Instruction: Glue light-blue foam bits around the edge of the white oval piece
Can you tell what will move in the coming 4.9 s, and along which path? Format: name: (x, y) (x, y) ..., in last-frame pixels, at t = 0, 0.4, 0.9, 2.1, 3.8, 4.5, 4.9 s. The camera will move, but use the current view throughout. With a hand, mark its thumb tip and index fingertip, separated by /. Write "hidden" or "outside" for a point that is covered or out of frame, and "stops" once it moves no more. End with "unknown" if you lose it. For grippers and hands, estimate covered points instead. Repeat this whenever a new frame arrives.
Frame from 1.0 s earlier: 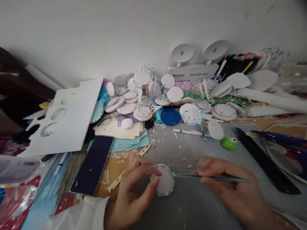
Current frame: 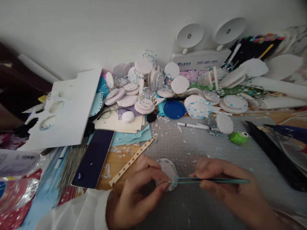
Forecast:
teal tweezers: (211, 181) (210, 182) (209, 182) (186, 186) (152, 212) (153, 205) (153, 208)
blue hot glue gun: (292, 133) (292, 133) (292, 133) (292, 133) (287, 152) (210, 165) (208, 165)
small light-blue foam bit: (170, 182) (171, 182) (171, 183) hidden (159, 172) (162, 175) (162, 175)
left hand: (165, 183)/(171, 185) (168, 184)/(172, 186) (167, 183)/(171, 186) (164, 191)/(172, 190) (165, 185)/(153, 199) (169, 184)/(148, 199) (168, 184)/(148, 200)
right hand: (197, 181)/(201, 182) (196, 181)/(198, 183) (195, 184)/(199, 186) (200, 199)/(187, 201) (250, 156)/(256, 166) (202, 171)/(206, 178) (204, 169)/(209, 180)

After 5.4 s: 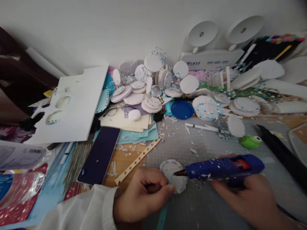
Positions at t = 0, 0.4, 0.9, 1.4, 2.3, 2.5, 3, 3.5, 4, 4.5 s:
teal tweezers: (164, 210) (164, 209) (165, 206) (165, 211) (259, 168) (258, 167) (251, 182) (250, 184) (239, 176) (229, 177)
white oval piece with blue-trimmed edge: (173, 176) (173, 176) (173, 176) (173, 176) (174, 175) (177, 179) (181, 192) (181, 194) (182, 194) (182, 196)
blue hot glue gun: (225, 169) (231, 175) (253, 156) (250, 151) stops
small light-blue foam bit: (172, 175) (172, 175) (169, 173) (180, 166) (200, 152) (206, 162) (202, 186) (200, 185) (198, 187) (197, 190)
left hand: (179, 186)/(157, 200) (179, 186)/(157, 200) (177, 185)/(165, 203) (168, 175)/(169, 195) (179, 198)/(176, 156) (176, 199)/(176, 159) (183, 226)/(180, 168) (186, 228)/(182, 170) outside/(182, 172) outside/(182, 175)
right hand: (216, 173)/(216, 175) (215, 172)/(220, 166) (239, 159)/(258, 171) unknown

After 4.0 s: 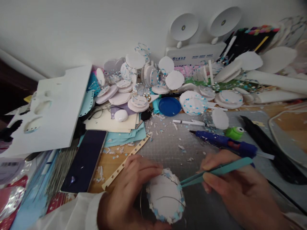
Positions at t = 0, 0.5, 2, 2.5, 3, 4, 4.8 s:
teal tweezers: (217, 172) (210, 173) (206, 174) (203, 173) (198, 176) (201, 173) (226, 166)
white oval piece with blue-trimmed edge: (166, 195) (166, 197) (166, 199) (164, 198) (165, 202) (166, 201) (169, 197)
left hand: outside/(164, 173) outside/(164, 176) outside/(162, 174) outside/(160, 173) outside/(164, 174) outside/(165, 177) outside/(173, 177)
right hand: (202, 171)/(208, 172) (196, 173)/(201, 173) (198, 175)/(197, 173) (197, 173)/(198, 175) (196, 174)/(194, 176) (197, 172)/(198, 175) (213, 167)/(217, 162)

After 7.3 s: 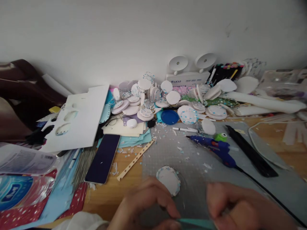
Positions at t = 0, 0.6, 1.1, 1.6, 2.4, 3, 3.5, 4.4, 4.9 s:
teal tweezers: hidden hidden (194, 153) (184, 146) (159, 137) (178, 141) (174, 144) (164, 142) (161, 144)
cream perforated strip: (136, 160) (136, 160) (136, 160) (137, 177) (117, 198) stops
light-blue foam sheet: (135, 140) (135, 140) (135, 140) (135, 140) (135, 139) (139, 138) stops
left hand: outside/(182, 225) (142, 198)/(143, 204) (134, 193)/(141, 174) (123, 190)/(135, 186) (136, 156)/(144, 148) (137, 145)/(139, 150) (135, 140)/(137, 142) stops

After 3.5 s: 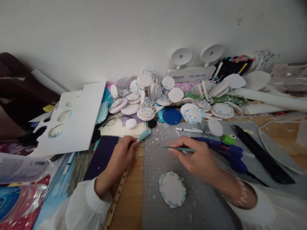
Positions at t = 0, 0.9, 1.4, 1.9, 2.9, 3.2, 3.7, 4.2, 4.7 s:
teal tweezers: (178, 148) (168, 145) (164, 147) (195, 156) (219, 167) (220, 167) (206, 166) (189, 164) (206, 163)
left hand: (135, 142)/(137, 145) (136, 143)/(138, 146) (136, 143)/(138, 146) (138, 147)/(145, 144) (157, 153)/(160, 157) (160, 151)/(159, 157) (152, 148)/(150, 162) (147, 152)/(154, 163) (156, 169)/(167, 162)
right hand: (173, 148)/(172, 150) (162, 145)/(162, 146) (162, 146)/(161, 151) (185, 154)/(185, 157) (205, 164)/(210, 167) (207, 165)/(212, 167) (193, 164)/(196, 166) (182, 163)/(182, 167) (196, 161)/(199, 163)

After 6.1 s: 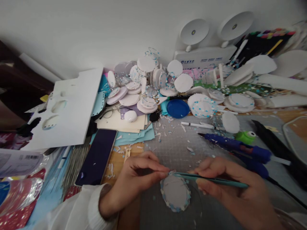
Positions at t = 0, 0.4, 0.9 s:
right hand: (191, 176)/(200, 172) (194, 175)/(204, 180) (195, 176)/(203, 180)

